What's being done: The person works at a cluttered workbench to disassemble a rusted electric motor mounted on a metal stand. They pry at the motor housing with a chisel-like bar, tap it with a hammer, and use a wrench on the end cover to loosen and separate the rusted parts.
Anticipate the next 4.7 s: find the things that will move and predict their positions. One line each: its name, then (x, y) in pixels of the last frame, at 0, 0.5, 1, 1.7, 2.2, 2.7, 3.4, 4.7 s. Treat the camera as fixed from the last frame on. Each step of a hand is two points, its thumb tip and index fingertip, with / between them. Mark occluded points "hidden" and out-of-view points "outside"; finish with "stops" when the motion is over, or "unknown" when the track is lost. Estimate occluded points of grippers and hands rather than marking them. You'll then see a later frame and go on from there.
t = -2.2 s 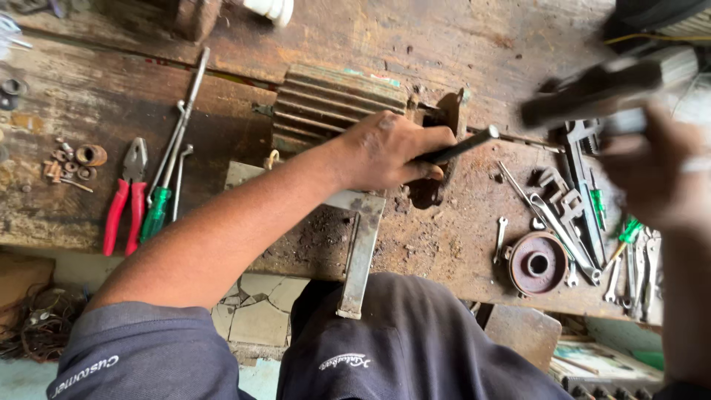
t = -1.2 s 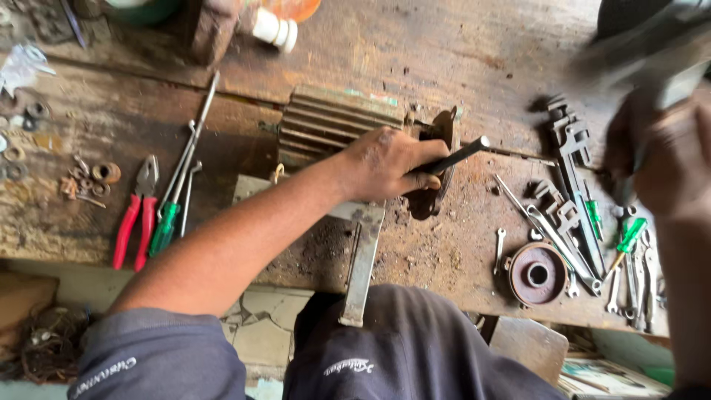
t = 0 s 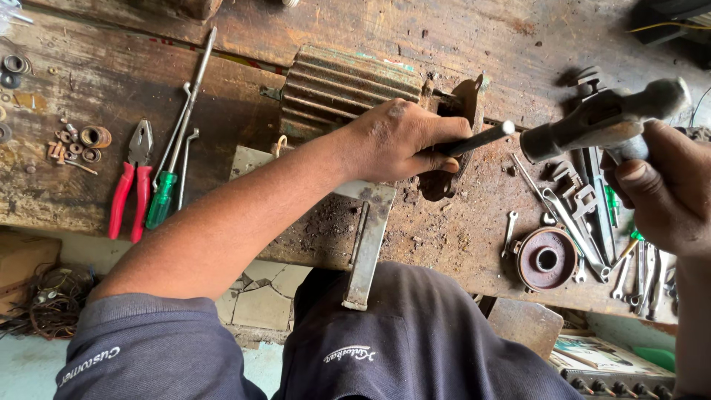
ball-peen hammer: (618, 133) (636, 137) (640, 134) (627, 111) outside (624, 92) (579, 103) (609, 179)
steel chisel bar: (469, 143) (469, 145) (463, 139) (470, 149) (463, 139) (462, 134) (490, 124) (461, 146)
left hand: (460, 170)/(470, 147) (456, 173)/(455, 151) (454, 166)/(447, 149) (461, 172)/(450, 152) (457, 169)/(448, 141) (455, 158)/(452, 136) (454, 171)/(460, 139) (451, 174)/(446, 152)
right hand: (623, 169)/(613, 161) (638, 185)/(609, 137) (639, 173)/(628, 164) (641, 154)/(630, 158) outside (641, 125)/(639, 142) (593, 172)/(598, 157) (612, 216)/(595, 202)

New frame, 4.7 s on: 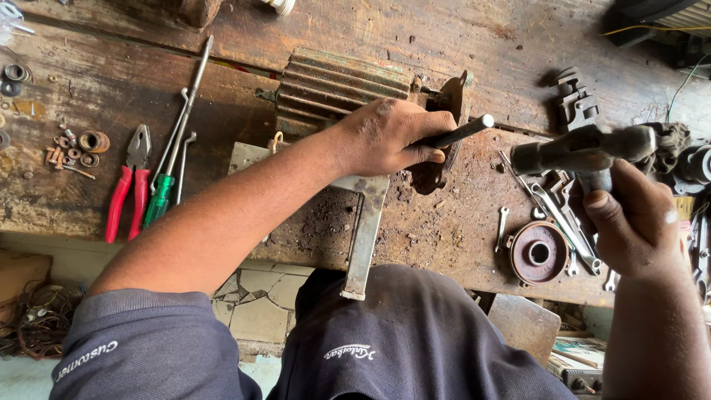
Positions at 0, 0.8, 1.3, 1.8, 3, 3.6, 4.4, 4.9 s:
ball-peen hammer: (591, 162) outside (667, 117) (623, 145) (692, 109) (614, 145) outside (668, 71)
right hand: (596, 196)/(579, 187) (649, 125)/(626, 131) (686, 162)/(637, 146) (626, 180)/(609, 174) outside/(670, 134) (620, 180)/(610, 176) outside/(700, 146) (645, 140)/(629, 142)

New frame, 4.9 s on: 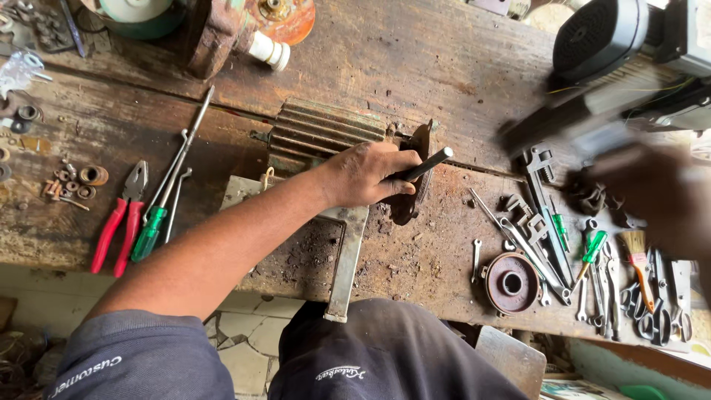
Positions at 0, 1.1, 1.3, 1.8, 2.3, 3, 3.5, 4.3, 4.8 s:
ball-peen hammer: (589, 124) (665, 136) (617, 182) (570, 201) (544, 199) hidden hidden (553, 220) (554, 228)
steel chisel bar: (417, 169) (421, 168) (422, 166) (419, 173) (427, 180) (424, 184) (422, 177) (414, 183) (411, 185)
left hand: (414, 197)/(410, 176) (418, 197)/(412, 177) (417, 193)/(410, 175) (415, 197)/(412, 178) (412, 197)/(426, 179) (406, 199)/(433, 178) (405, 197)/(416, 178) (406, 202)/(420, 183) (402, 200)/(412, 185)
right hand: (579, 178)/(569, 181) (664, 174)/(623, 180) (614, 214)/(586, 216) (575, 230)/(554, 218) (552, 225)/(541, 215) (599, 188)/(583, 179) (648, 177)/(612, 177) (556, 250)/(543, 242) (555, 259)/(541, 247)

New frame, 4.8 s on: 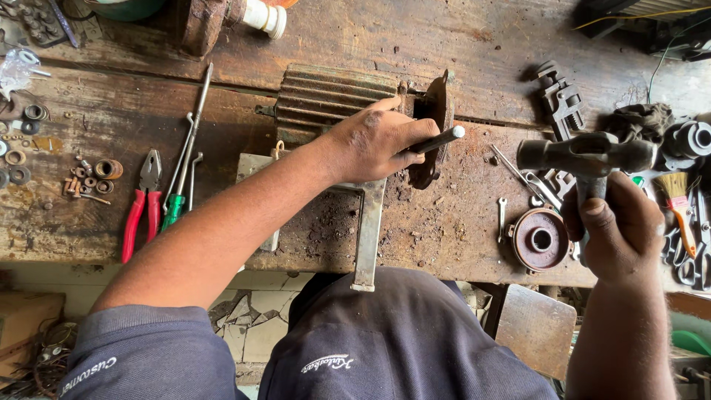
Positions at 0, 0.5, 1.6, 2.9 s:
ball-peen hammer: (591, 173) (561, 125) (674, 137) (596, 153)
right hand: (593, 206)/(575, 195) (599, 163)/(592, 152) (672, 178)/(640, 179) (597, 183)/(598, 137)

